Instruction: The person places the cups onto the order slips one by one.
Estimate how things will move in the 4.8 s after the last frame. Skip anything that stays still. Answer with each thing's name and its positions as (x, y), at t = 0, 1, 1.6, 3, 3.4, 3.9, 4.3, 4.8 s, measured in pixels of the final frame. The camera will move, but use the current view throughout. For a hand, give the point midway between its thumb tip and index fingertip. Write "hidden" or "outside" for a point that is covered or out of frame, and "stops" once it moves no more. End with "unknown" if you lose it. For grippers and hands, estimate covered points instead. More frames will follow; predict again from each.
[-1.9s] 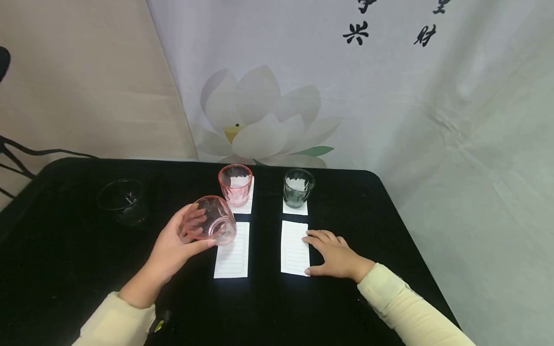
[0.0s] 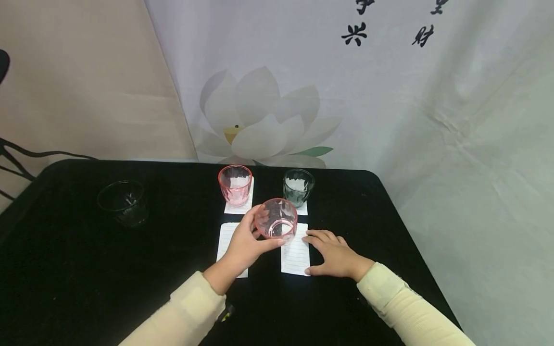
pink glass cup: (277, 220) (290, 229) (294, 234) (298, 236) stops
left hand: (269, 221) (283, 228) (286, 232) (292, 233) (291, 233) (277, 228) (258, 219) (234, 213)
right hand: (299, 254) (299, 253) (300, 253) (301, 252) (305, 244) (318, 232) (321, 224) unknown

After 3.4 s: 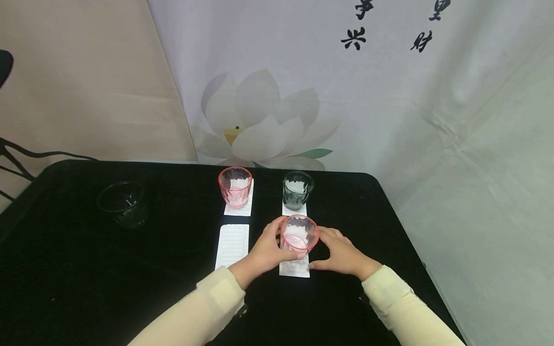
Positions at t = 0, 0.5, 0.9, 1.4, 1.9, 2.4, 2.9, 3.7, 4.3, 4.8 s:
left hand: (290, 235) (276, 229) (258, 220) (234, 214) (205, 207) (178, 203) (143, 200) (98, 200) (102, 202) (107, 202)
right hand: (304, 246) (317, 234) (320, 226) unknown

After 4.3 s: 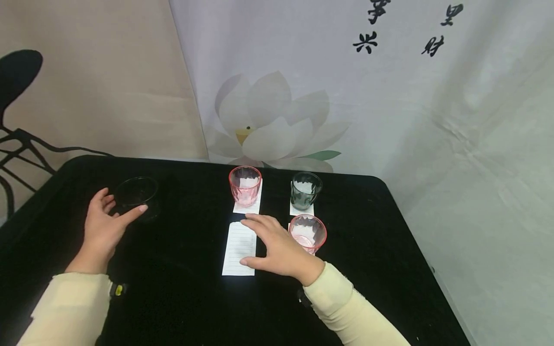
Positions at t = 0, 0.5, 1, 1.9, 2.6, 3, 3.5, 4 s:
dark gray glass cup: (139, 199) (139, 199) (139, 199) hidden (140, 197) (146, 196) (158, 195) (177, 199)
right hand: (237, 241) (238, 244) (241, 248) (245, 252) stops

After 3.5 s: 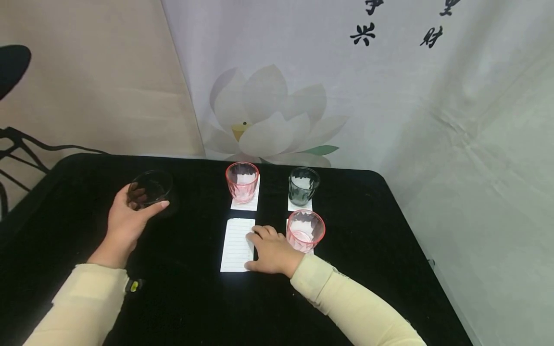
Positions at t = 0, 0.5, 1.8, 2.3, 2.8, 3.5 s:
dark gray glass cup: (152, 193) (173, 197) (213, 216) (224, 222) (232, 228) (232, 231)
left hand: (146, 190) (163, 195) (204, 214) (215, 220) (222, 226) (222, 228)

